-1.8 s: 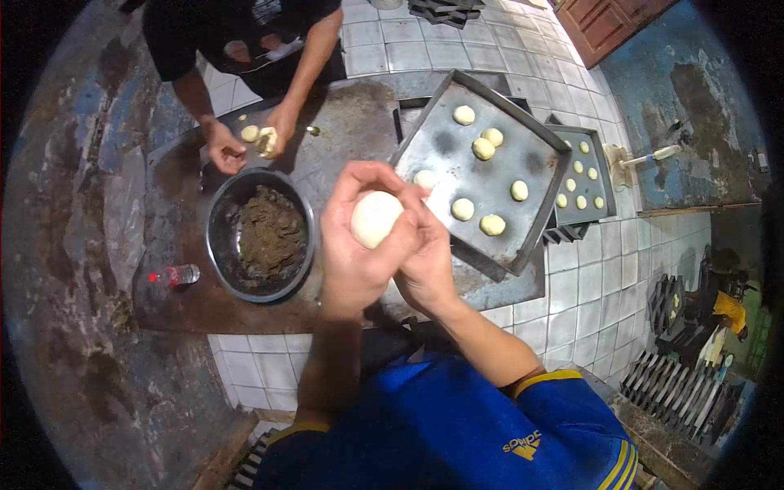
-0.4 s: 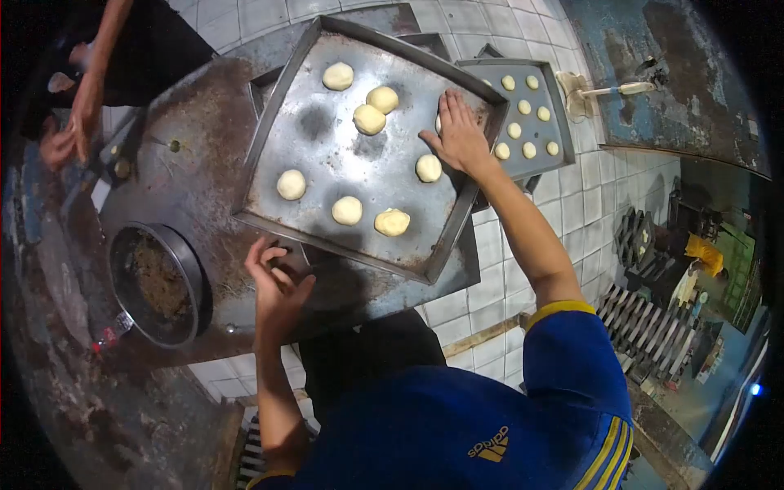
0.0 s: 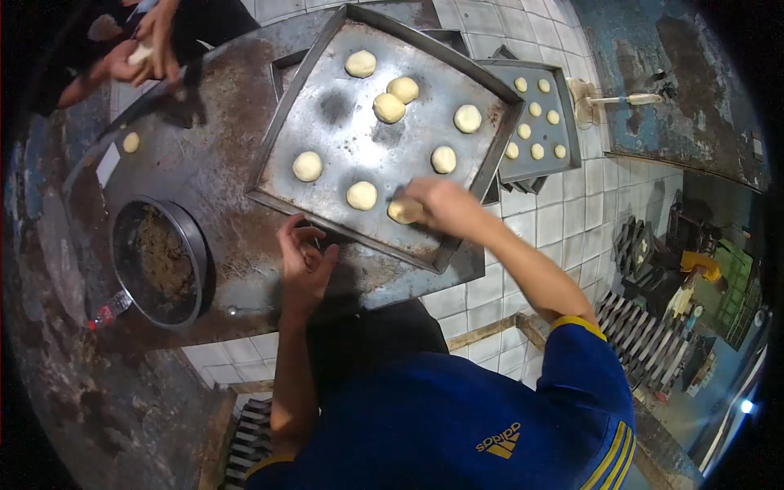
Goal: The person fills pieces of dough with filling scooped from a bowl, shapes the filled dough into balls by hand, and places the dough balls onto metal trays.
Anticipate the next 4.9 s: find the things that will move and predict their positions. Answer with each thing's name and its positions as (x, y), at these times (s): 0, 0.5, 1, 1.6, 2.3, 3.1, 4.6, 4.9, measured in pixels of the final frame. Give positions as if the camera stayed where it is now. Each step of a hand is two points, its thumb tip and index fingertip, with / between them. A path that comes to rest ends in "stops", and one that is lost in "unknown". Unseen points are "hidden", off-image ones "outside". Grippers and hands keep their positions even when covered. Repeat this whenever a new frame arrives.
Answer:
pale dough ball: (403, 209) (392, 214) (199, 298) (204, 346) (179, 350) (168, 342) (324, 343) (347, 369)
left hand: (336, 251)/(303, 218) (322, 238)/(324, 221) (130, 330)/(148, 315) (176, 369)/(165, 357) (160, 361)/(154, 355) (159, 372)/(142, 348) (374, 459)/(307, 430) (411, 446)/(362, 436)
right hand: (415, 212)/(405, 200) (387, 227)/(382, 212) (145, 316)/(149, 311) (141, 338)/(134, 321) (154, 292)/(149, 284) (148, 394)/(119, 370) (341, 421)/(328, 385) (368, 402)/(353, 366)

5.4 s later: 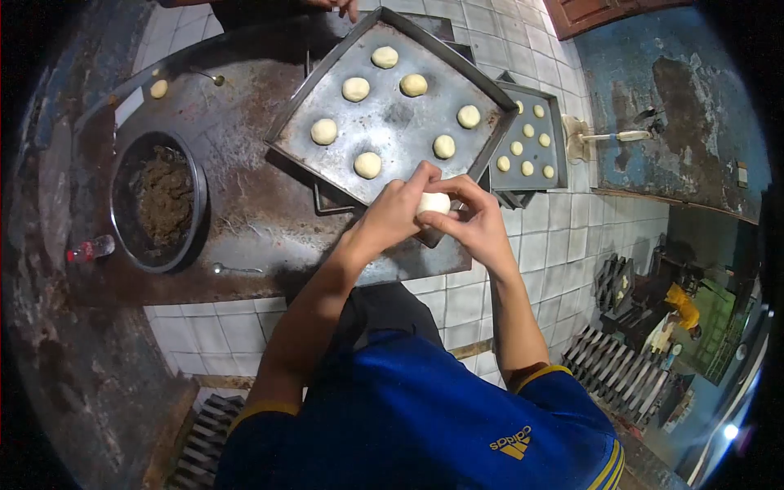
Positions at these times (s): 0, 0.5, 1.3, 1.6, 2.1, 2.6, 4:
pale dough ball: (432, 205) (426, 199) (418, 191) stops
left hand: (449, 215)/(435, 177) (310, 252)/(281, 218) (248, 305)/(230, 289) (222, 321)/(205, 309) (207, 376)/(204, 374) (205, 331)/(198, 322) (320, 263)/(319, 256)
right hand: (426, 222)/(430, 191) (390, 191)/(410, 155) (398, 160)/(400, 151) (182, 218)/(182, 199) (160, 207)/(159, 196) (198, 189)/(200, 183) (404, 161)/(403, 145)

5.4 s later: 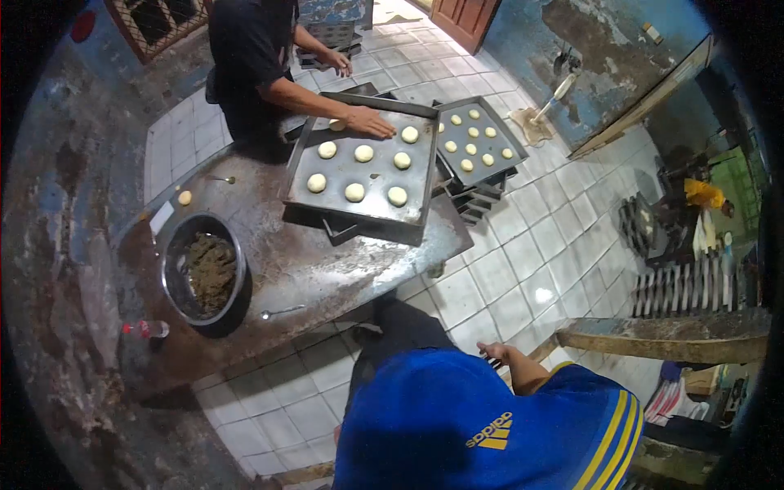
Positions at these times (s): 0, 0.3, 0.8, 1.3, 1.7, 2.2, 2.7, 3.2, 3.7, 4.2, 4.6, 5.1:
pale dough ball: hidden hidden hidden (368, 174) (368, 174) (360, 170) (299, 259) (234, 299) (228, 313) (201, 337) (179, 359) (170, 363)
left hand: (348, 419)/(349, 418) (311, 388)/(311, 387) (316, 404)/(309, 393) (327, 390)/(320, 385) (352, 289)/(345, 283) (340, 242)/(333, 239) (274, 251)/(295, 249) (209, 293)/(232, 295) (197, 311)/(210, 302) (203, 334)/(192, 327) (177, 356)/(174, 354) (168, 357)/(166, 357)
right hand: (475, 344)/(479, 352) (441, 325)/(441, 321) (446, 280)/(440, 273) (469, 263)/(469, 261) (405, 185)/(404, 170) (355, 175)/(357, 174) (303, 259)/(306, 249) (224, 314)/(228, 301) (210, 289)/(216, 299) (178, 314)/(187, 301) (189, 304)/(186, 297) (187, 293)/(186, 293)

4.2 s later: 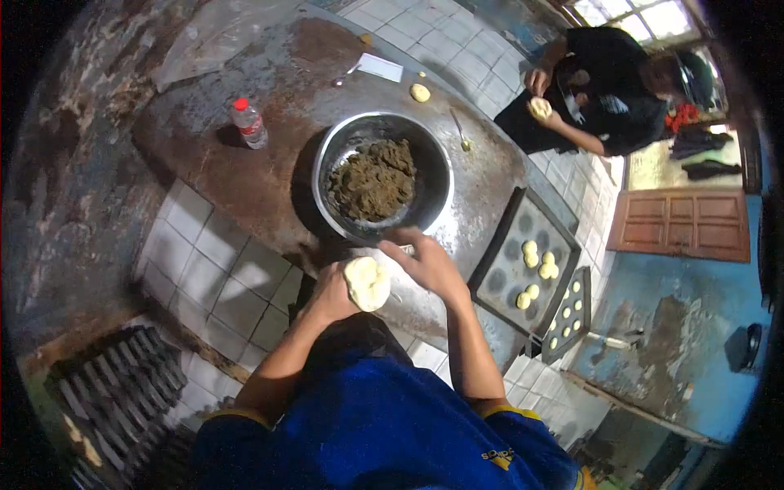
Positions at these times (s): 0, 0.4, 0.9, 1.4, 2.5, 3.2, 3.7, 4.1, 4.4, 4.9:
pale dough ball: (366, 283) (278, 231) (255, 211) (313, 201) (495, 342) (440, 333) (402, 322) (412, 309) (414, 330) (446, 322)
left hand: (378, 290)/(375, 269) (285, 230)/(279, 220) (264, 208)/(259, 200) (319, 206)/(316, 192) (499, 374)/(514, 348) (448, 374)/(466, 334) (402, 383)/(428, 322) (426, 356)/(442, 320) (422, 345)/(440, 323) (463, 374)/(476, 341)
right hand: (386, 249)/(393, 235) (333, 181)/(335, 169) (339, 168)/(338, 165) (335, 166)/(335, 142) (533, 399)/(557, 383) (460, 369)/(465, 353) (419, 369)/(438, 335) (440, 369)/(458, 332) (415, 392)/(487, 360) (469, 418)/(509, 387)

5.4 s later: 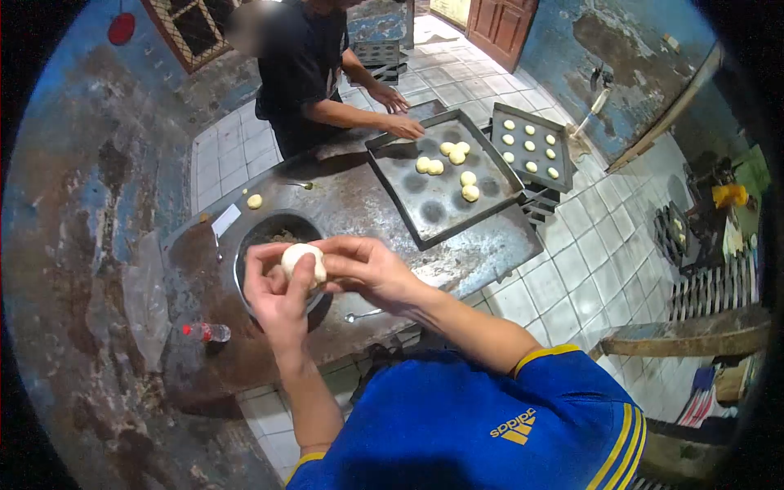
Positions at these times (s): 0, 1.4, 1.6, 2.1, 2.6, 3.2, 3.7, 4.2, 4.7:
pale dough ball: (303, 263) (443, 180) (437, 190) (433, 212) stops
pale dough ball: (435, 167) (435, 167) (435, 167) (435, 167) (432, 175) (329, 224) (297, 329) (270, 374) (261, 338)
left hand: (303, 258)/(286, 238) (452, 168)/(430, 160) (437, 187)/(405, 172) (401, 322)/(372, 321) (396, 232)/(386, 230) (292, 219)/(317, 213) (304, 322)/(293, 316) (272, 368)/(262, 365) (265, 336)/(256, 330)
right hand: (326, 260)/(308, 254) (445, 168)/(435, 158) (438, 186)/(428, 179) (423, 203)/(411, 196) (436, 169)/(434, 169) (318, 208)/(322, 210) (264, 299)/(270, 285) (283, 293)/(286, 292) (239, 301)/(235, 292)

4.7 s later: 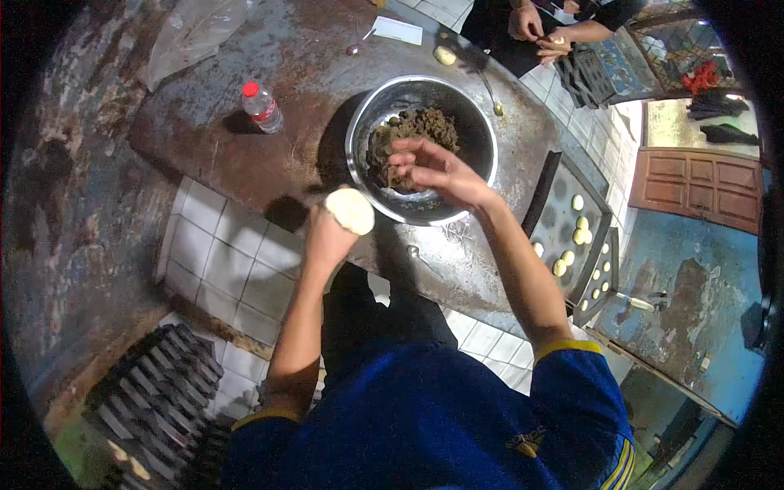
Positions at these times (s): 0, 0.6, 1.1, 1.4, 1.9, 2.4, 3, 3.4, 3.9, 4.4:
pale dough ball: (350, 211) (451, 256) (520, 344) (540, 413) (565, 458) (587, 425) (587, 237) (568, 219) (552, 215) (552, 215)
pale dough ball: (560, 267) (560, 267) (560, 267) (560, 267) (560, 267) (560, 267) (560, 267) (560, 267) (562, 267) (603, 309)
left hand: (362, 218)/(355, 198) (468, 273)/(477, 237) (529, 374)/(539, 342) (543, 413)/(545, 403) (576, 476)/(587, 469) (597, 446)/(614, 428) (590, 252)/(600, 214) (581, 227)/(584, 209) (585, 269)/(586, 259) (625, 302)/(613, 309)
right hand: (409, 177)/(396, 147) (463, 303)/(471, 231) (552, 386)/(565, 334) (539, 447)/(557, 433) (555, 473)/(562, 459) (587, 431)/(598, 416) (593, 243)/(596, 233) (581, 222)/(584, 211) (566, 274)/(570, 267) (612, 323)/(611, 314)

